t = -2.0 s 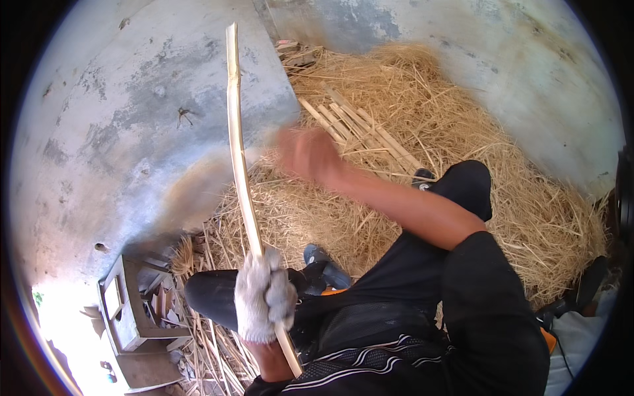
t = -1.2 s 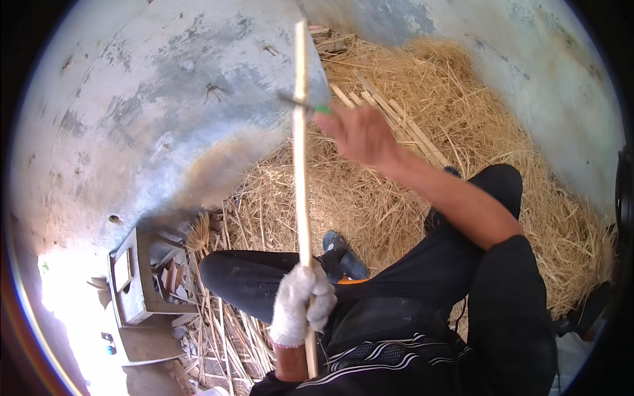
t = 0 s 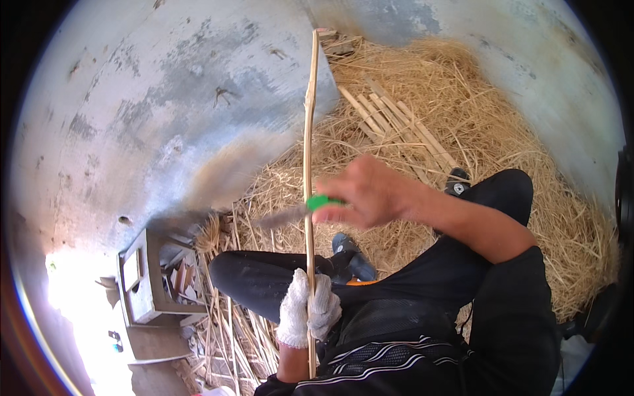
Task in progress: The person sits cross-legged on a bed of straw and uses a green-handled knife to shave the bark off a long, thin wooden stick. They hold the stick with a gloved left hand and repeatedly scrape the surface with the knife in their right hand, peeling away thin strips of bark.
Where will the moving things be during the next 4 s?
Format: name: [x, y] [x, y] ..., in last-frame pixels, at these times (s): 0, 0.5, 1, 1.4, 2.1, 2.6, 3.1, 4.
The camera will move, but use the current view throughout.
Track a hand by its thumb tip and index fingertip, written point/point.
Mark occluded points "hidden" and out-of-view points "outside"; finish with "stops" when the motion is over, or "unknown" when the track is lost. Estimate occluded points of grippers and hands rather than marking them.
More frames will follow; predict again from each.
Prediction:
long thin bamboo stick: [308, 198] [325, 217] [287, 208] [294, 210] [294, 208] [297, 217] [291, 221] [305, 225]
green-handled knife: [310, 205] [341, 98] [313, 236] [311, 227] [311, 233] [322, 148] [305, 235] [310, 160]
left hand: [291, 270]/[313, 306] [313, 280]/[330, 315] [278, 260]/[303, 287] [285, 259]/[308, 283] [283, 260]/[306, 285] [287, 264]/[310, 291] [284, 263]/[306, 287] [294, 265]/[315, 292]
right hand: [316, 222]/[330, 205] [338, 115]/[363, 131] [313, 248]/[334, 230] [312, 236]/[337, 221] [314, 240]/[340, 228] [318, 164]/[346, 173] [309, 248]/[337, 232] [306, 173]/[340, 180]

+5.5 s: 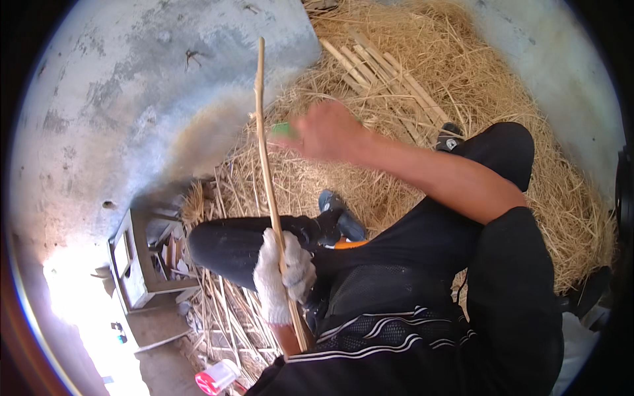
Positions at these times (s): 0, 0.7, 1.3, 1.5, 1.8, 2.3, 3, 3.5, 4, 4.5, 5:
long thin bamboo stick: [270, 196] [269, 184] [266, 178] [251, 189] [268, 183] [284, 187] [275, 192] [287, 192] [284, 193] [265, 195] [269, 197]
green-handled knife: [278, 130] [293, 233] [290, 145] [297, 114] [284, 239] [298, 96] [284, 131] [290, 124] [385, 3] [285, 226] [291, 131]
left hand: [263, 237]/[288, 265] [259, 236]/[291, 248] [261, 239]/[290, 267] [252, 245]/[279, 269] [264, 243]/[292, 250] [277, 242]/[303, 262] [269, 240]/[294, 263] [276, 242]/[301, 268] [278, 261]/[304, 285] [258, 244]/[281, 272] [263, 238]/[287, 259]
right hand: [279, 143]/[316, 140] [298, 250]/[322, 220] [291, 147]/[329, 158] [293, 137]/[324, 153] [292, 253]/[317, 222] [292, 126]/[328, 134] [286, 150]/[322, 150] [290, 144]/[327, 146] [374, 10]/[387, 42] [294, 236]/[315, 211] [293, 150]/[326, 141]

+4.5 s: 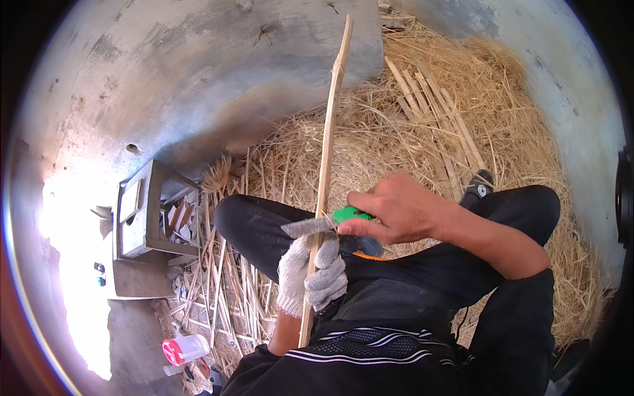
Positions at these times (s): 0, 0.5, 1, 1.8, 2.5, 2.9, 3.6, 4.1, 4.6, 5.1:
long thin bamboo stick: [324, 183] [328, 186] [313, 185] [303, 176] [319, 161] [328, 150] [329, 157] [331, 155] [368, 176] [342, 159]
green-handled knife: [335, 218] [365, 132] [344, 169] [322, 221] [326, 176] [399, 92] [337, 173] [351, 182] [406, 63] [352, 178]
left hand: [301, 228]/[318, 260] [310, 223]/[329, 250] [310, 220]/[330, 212] [301, 233]/[311, 228] [312, 199]/[322, 205] [318, 211]/[335, 186] [315, 200]/[332, 194] [317, 212]/[335, 194] [345, 231]/[359, 210] [326, 218]/[343, 199]
right hand: [344, 229]/[365, 211] [365, 150]/[390, 151] [353, 182]/[369, 174] [336, 236]/[346, 213] [330, 190]/[352, 171] [394, 106]/[398, 108] [340, 182]/[364, 165] [357, 187]/[375, 171] [398, 82]/[407, 90] [356, 193]/[379, 179]

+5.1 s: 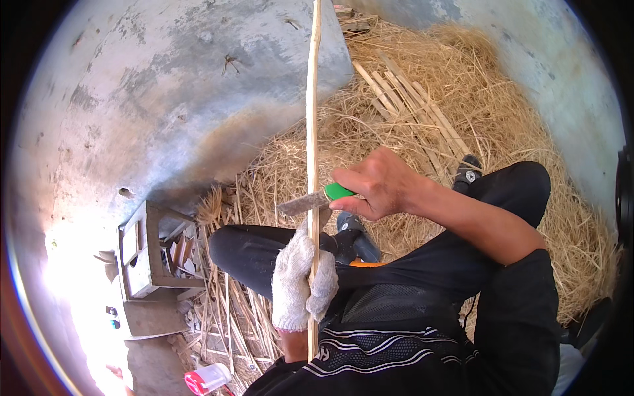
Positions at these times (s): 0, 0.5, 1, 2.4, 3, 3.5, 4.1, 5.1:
long thin bamboo stick: [312, 178] [316, 185] [301, 179] [325, 186] [298, 162] [297, 157] [302, 164] [294, 167]
green-handled knife: [327, 194] [327, 129] [321, 180] [332, 145] [313, 219] [358, 112] [329, 152] [325, 218]
left hand: [304, 238]/[322, 215] [312, 242]/[321, 215] [297, 242]/[309, 214] [335, 259]/[335, 221] [297, 241]/[308, 235] [299, 241]/[315, 227] [297, 235]/[320, 232] [281, 245]/[315, 239]
right hand: [333, 208]/[354, 190] [328, 150]/[351, 146] [327, 195]/[347, 177] [326, 173]/[341, 177] [319, 220]/[333, 206] [350, 127]/[362, 124] [332, 156]/[347, 152] [331, 208]/[340, 200]

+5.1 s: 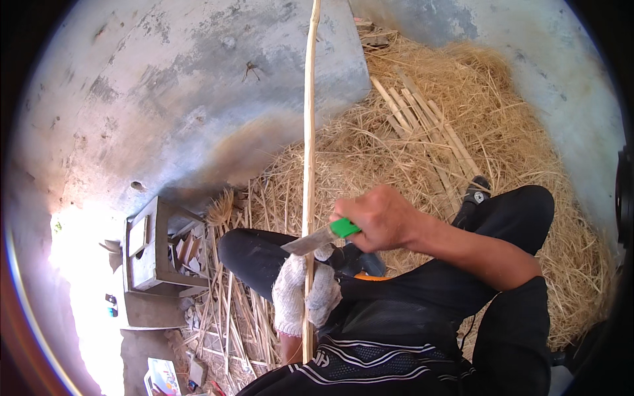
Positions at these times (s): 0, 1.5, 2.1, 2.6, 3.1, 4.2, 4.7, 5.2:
long thin bamboo stick: [309, 180] [308, 191] [317, 196] [311, 195] [304, 197] [332, 203] [316, 187] [318, 173]
green-handled knife: [334, 230] [326, 241] [328, 175] [318, 221] [321, 239] [368, 127] [336, 200] [394, 113]
left hand: [291, 252]/[324, 249] [323, 265]/[323, 268] [333, 264]/[327, 267] [326, 260]/[321, 260] [322, 259]/[317, 257] [342, 279]/[333, 275] [334, 273]/[326, 266] [341, 278]/[329, 268]
right hand: [340, 221]/[350, 214] [348, 239]/[353, 226] [349, 181]/[357, 180] [338, 221]/[349, 211] [343, 226]/[355, 221] [374, 145]/[385, 152] [351, 195]/[356, 190] [384, 124]/[390, 136]

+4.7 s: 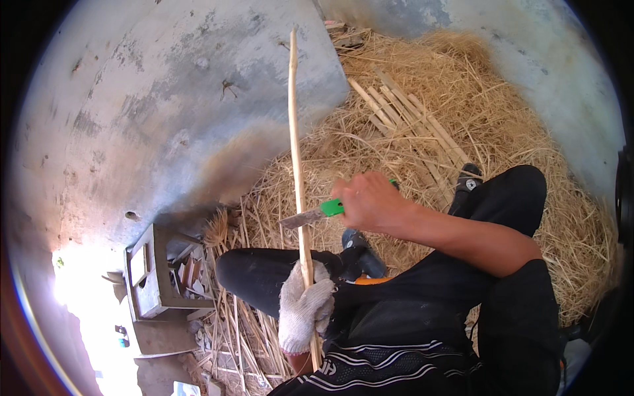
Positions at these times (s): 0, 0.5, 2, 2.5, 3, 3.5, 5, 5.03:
long thin bamboo stick: [300, 200] [300, 186] [291, 180] [288, 193] [307, 199] [305, 206] [295, 187] [294, 189]
green-handled knife: [324, 209] [371, 115] [323, 162] [319, 224] [337, 167] [333, 155] [332, 197] [329, 211]
left hand: [329, 283]/[320, 277] [335, 288]/[323, 279] [339, 271]/[325, 264] [328, 270]/[312, 262] [342, 277]/[326, 268] [339, 274]/[332, 268] [330, 264]/[318, 256] [330, 264]/[319, 256]
right hand: [338, 203]/[343, 196] [362, 127]/[370, 138] [345, 144]/[357, 146] [326, 208]/[340, 206] [343, 171]/[351, 165] [345, 145]/[360, 148] [341, 181]/[349, 180] [336, 195]/[345, 193]

